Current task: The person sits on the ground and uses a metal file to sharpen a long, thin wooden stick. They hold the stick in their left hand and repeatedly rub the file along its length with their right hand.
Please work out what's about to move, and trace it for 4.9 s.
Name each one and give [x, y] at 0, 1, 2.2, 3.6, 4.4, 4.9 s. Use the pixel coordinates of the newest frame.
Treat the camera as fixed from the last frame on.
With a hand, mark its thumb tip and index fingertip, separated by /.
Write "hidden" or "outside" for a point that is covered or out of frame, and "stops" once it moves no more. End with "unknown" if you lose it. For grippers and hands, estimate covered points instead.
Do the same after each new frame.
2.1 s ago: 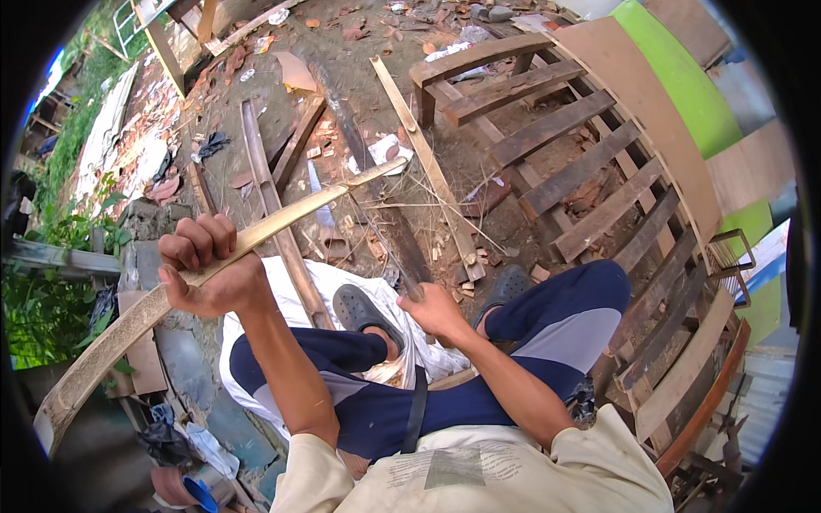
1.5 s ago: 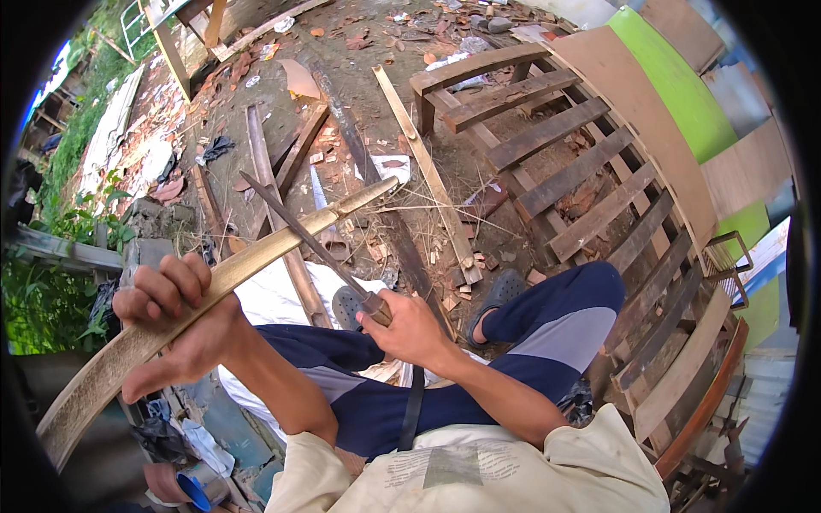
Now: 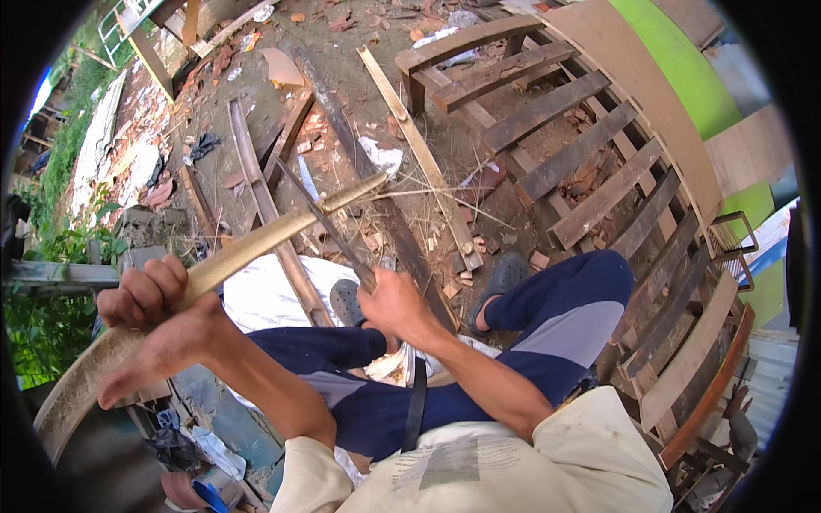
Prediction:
long bamboo strip: [224, 263] [224, 262] [224, 270] [229, 275] [186, 315] [193, 318]
long metal file-like blade with handle: [328, 226] [327, 226] [340, 217] [363, 220] [336, 262] [352, 235]
left hand: [101, 417]/[134, 309] [103, 407]/[133, 312] [105, 410]/[136, 316] [113, 422]/[140, 337] unknown
right hand: [363, 290]/[372, 287] [355, 287]/[369, 287] [378, 269]/[384, 266] [379, 278]/[383, 273] [372, 310]/[388, 303] [378, 293]/[394, 288]

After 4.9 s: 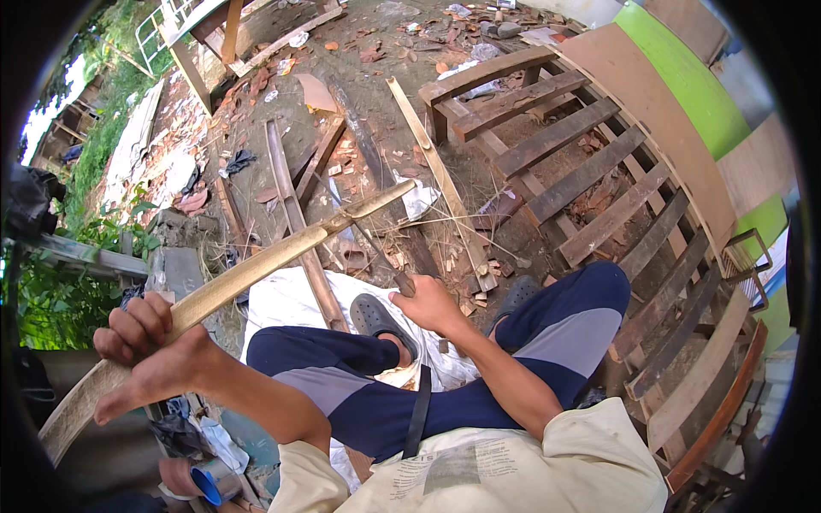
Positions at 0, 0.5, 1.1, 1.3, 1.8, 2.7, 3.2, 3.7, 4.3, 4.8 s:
long bamboo strip: [231, 282] [236, 257] [214, 238] [225, 274] [210, 275] [206, 269] [259, 263] [279, 251] [287, 250] [286, 259]
long metal file-like blade with handle: [373, 245] [385, 260] [369, 237] [399, 252] [463, 235] [416, 242] [353, 261] [385, 252] [382, 249] [385, 243]
left hand: [93, 431]/[122, 349] [88, 310]/[140, 266] [93, 397]/[115, 311] [66, 402]/[104, 327] [63, 403]/[95, 329] [81, 361]/[118, 260] [179, 321]/[205, 258] [229, 258]/[251, 255] [235, 255]/[247, 263] [238, 260]/[248, 267]
right hand: [392, 298]/[408, 296] [412, 306]/[433, 305] [399, 287]/[419, 288] [438, 297]/[460, 293] [479, 279]/[505, 290] [421, 285]/[436, 280] [395, 318]/[412, 309] [408, 300]/[417, 297] [400, 294]/[409, 297] [408, 286]/[414, 286]

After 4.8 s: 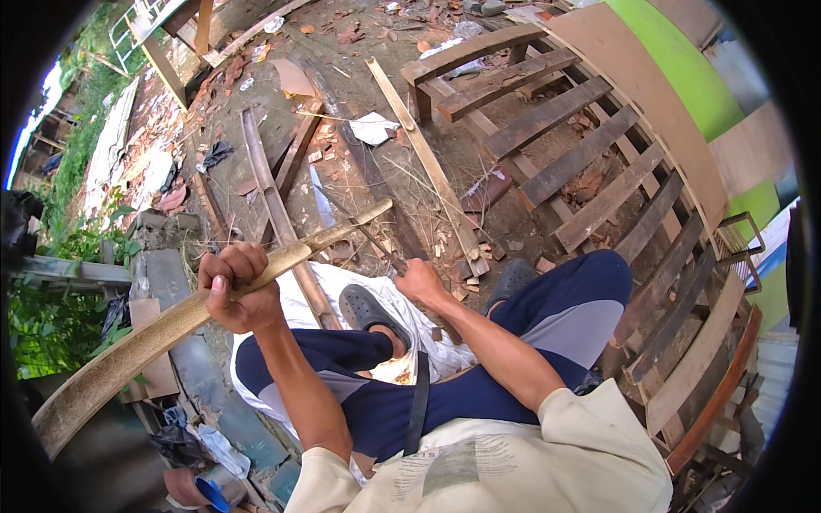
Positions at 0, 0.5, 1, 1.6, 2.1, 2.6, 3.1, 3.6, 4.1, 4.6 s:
long bamboo strip: [263, 269] [262, 266] [251, 257] [241, 250] [245, 227] [244, 218] [244, 208] [235, 210] stops
long metal file-like blade with handle: [368, 235] [375, 227] [381, 233] [362, 252] [403, 234] [399, 241] [404, 241] [386, 231] [380, 239] [314, 228]
left hand: [210, 278]/[223, 281] [204, 285]/[215, 287] [187, 265]/[201, 271] [167, 242]/[188, 257] [164, 219]/[182, 234] [159, 203]/[177, 223] [157, 196]/[172, 214] [152, 197]/[165, 216] [146, 206]/[159, 225] [152, 192]/[164, 212]
right hand: [396, 278]/[401, 277] [396, 275]/[401, 272] [399, 269]/[406, 268] [385, 291]/[393, 287] [404, 276]/[410, 277] [408, 278]/[412, 278] [411, 277]/[415, 276] [398, 266]/[402, 264] [391, 266]/[396, 265] [374, 267]/[376, 262]

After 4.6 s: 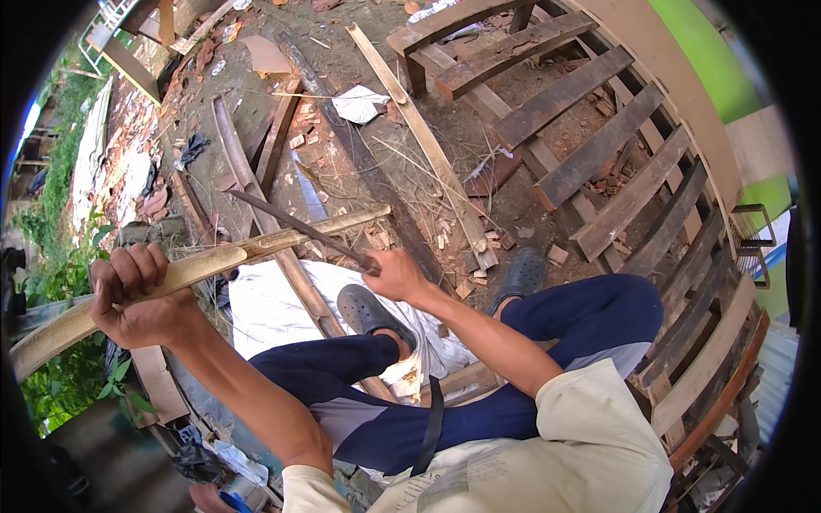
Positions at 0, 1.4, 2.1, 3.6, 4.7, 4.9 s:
long bamboo strip: [199, 267] [200, 271] [196, 269] [190, 299] [188, 315] [190, 315]
long metal file-like blade with handle: [305, 230] [407, 231] [411, 230] [419, 216] [391, 274] [392, 272]
left hand: [95, 274]/[117, 288] [98, 282]/[119, 295] [97, 286]/[118, 296] [107, 319]/[125, 307] [103, 364]/[133, 323] [101, 365]/[135, 326]
right hand: [376, 271]/[378, 263] [421, 263]/[425, 268] [419, 267]/[424, 271] [447, 246]/[452, 240] [423, 322]/[450, 319] [422, 318]/[450, 321]

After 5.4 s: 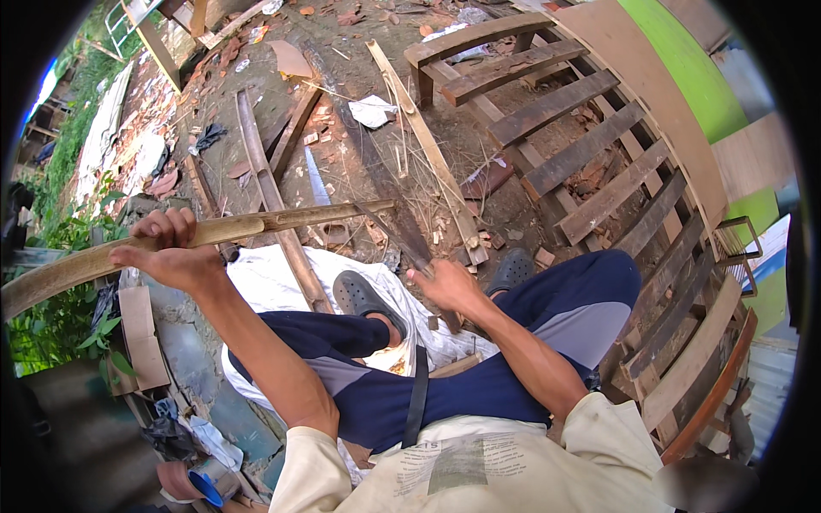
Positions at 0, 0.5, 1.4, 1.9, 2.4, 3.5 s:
long bamboo strip: [216, 231] [220, 227] [227, 236] [222, 222] [225, 195] [233, 237]
long metal file-like blade with handle: [391, 237] [364, 245] [330, 241] [399, 236] [401, 226] [291, 226]
left hand: [105, 263]/[154, 232] [108, 260]/[159, 229] [136, 234]/[168, 248] [136, 208]/[164, 230] [131, 174]/[151, 200] [151, 230]/[176, 250]
right hand: [412, 273]/[437, 281] [385, 284]/[402, 283] [360, 307]/[373, 299] [407, 271]/[415, 273] [417, 255]/[424, 256] [340, 303]/[350, 299]

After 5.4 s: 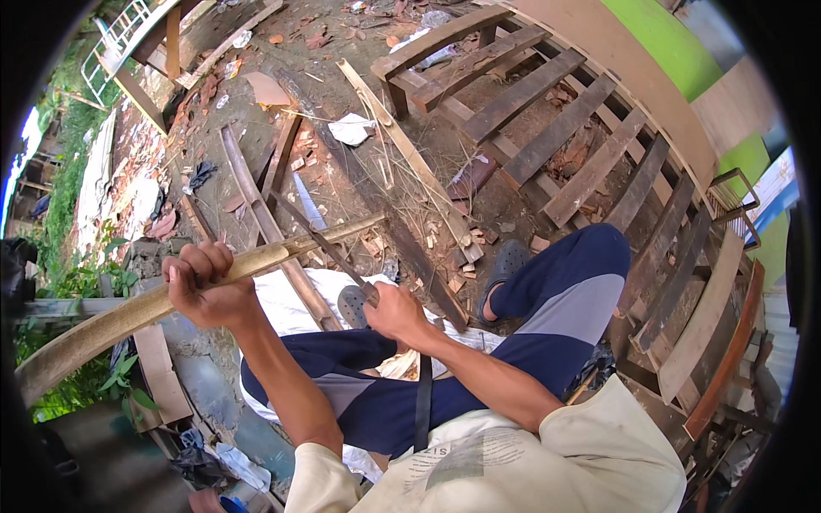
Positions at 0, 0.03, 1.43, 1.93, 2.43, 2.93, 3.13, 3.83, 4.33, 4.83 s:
long bamboo strip: [244, 264] [242, 262] [242, 238] [240, 231] [232, 230] [232, 238] [235, 243] [244, 242] stops
long metal file-like blade with handle: [325, 245] [321, 244] [315, 237] [343, 234] [385, 239] [276, 234] [300, 228] [320, 237] [292, 228] [332, 229]
left hand: [170, 267]/[190, 282] [168, 266]/[189, 281] [158, 243]/[180, 262] [150, 234]/[172, 255] [145, 230]/[165, 252] [146, 237]/[168, 258] [151, 243]/[174, 265] unknown
right hand: [367, 303]/[374, 297] [364, 305]/[372, 298] [375, 281]/[378, 274] [383, 273]/[387, 270] [392, 269]/[395, 266] [337, 295]/[347, 293] [344, 289]/[354, 289] [359, 295]/[367, 295] [352, 291]/[357, 288] [356, 284]/[363, 283]

